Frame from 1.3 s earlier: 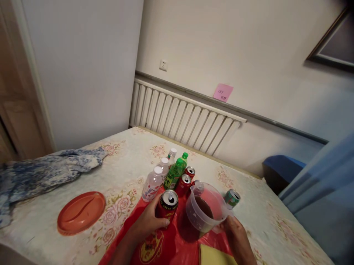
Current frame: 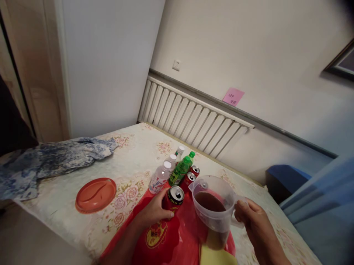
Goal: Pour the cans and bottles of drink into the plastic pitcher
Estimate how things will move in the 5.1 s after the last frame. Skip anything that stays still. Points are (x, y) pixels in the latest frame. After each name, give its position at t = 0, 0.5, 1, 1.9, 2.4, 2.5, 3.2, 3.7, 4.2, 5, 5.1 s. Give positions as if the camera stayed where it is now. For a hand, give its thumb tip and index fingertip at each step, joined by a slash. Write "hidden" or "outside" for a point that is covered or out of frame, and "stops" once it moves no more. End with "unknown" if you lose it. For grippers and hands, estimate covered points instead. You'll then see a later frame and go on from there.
red can with black top band: (173, 199) (174, 202) (174, 204) (174, 205) stops
clear plastic pitcher: (213, 211) (215, 219) (212, 222) stops
left hand: (171, 215)/(174, 189) (170, 219)/(178, 191) (169, 220)/(176, 192) (169, 222)/(176, 192) (169, 223)/(175, 194) stops
right hand: (237, 199)/(241, 214) (236, 202)/(247, 218) (231, 202)/(234, 213) (227, 202)/(235, 214) (225, 202)/(236, 213) stops

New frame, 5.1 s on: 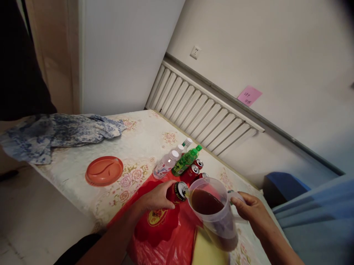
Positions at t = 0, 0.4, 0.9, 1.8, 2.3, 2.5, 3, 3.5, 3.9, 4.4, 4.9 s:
clear plastic pitcher: (214, 213) (214, 212) (214, 212) (214, 213) (214, 213) (214, 213) (213, 213) (215, 203) (210, 198) (212, 202) (217, 199)
right hand: (230, 196)/(241, 208) (230, 196)/(240, 208) (229, 196)/(239, 208) (229, 196)/(239, 208) (228, 196)/(238, 208) (228, 196)/(238, 208) (229, 197)/(239, 209) (249, 191)/(248, 210) (239, 198)/(237, 209) (250, 216)/(243, 216) (181, 213)/(192, 196)

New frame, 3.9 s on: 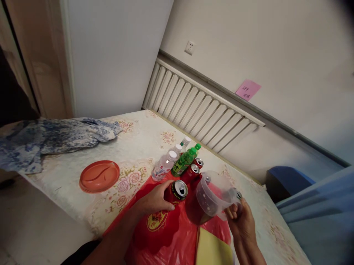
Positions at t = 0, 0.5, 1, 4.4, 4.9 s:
red can with black top band: (176, 192) (179, 194) (181, 197) (251, 202) (250, 202)
right hand: (242, 198)/(240, 209) (254, 216)/(247, 217) (181, 217)/(192, 198) (241, 205)/(244, 203) (241, 207)/(247, 204)

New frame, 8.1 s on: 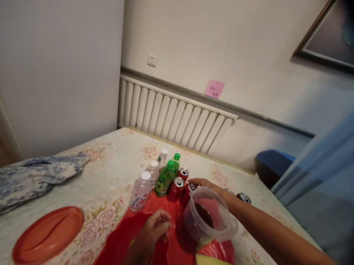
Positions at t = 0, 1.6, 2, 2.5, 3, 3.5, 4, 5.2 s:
clear plastic pitcher: (204, 218) (204, 218) (204, 218) (204, 218) (201, 221) (200, 215) (202, 228) (199, 231)
red drink can: (190, 192) (161, 233) (161, 225) (158, 222) (158, 220) (158, 218) (159, 219) (161, 220)
right hand: (194, 186)/(191, 181) (164, 259)/(148, 227) (187, 234)/(183, 202) (239, 230)/(239, 219) (227, 219)/(229, 233) (225, 203)/(233, 220) (222, 202)/(231, 214) (211, 203)/(226, 212)

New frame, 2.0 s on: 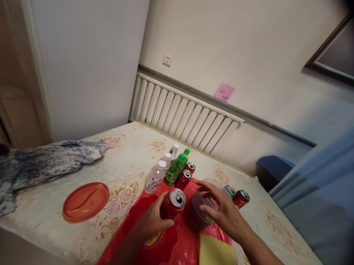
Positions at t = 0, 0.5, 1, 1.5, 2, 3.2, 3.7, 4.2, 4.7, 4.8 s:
right hand: (201, 206)/(198, 184) (239, 212)/(239, 206) (230, 203)/(230, 215) (230, 189)/(236, 203) (229, 187)/(235, 197) (220, 187)/(231, 195) stops

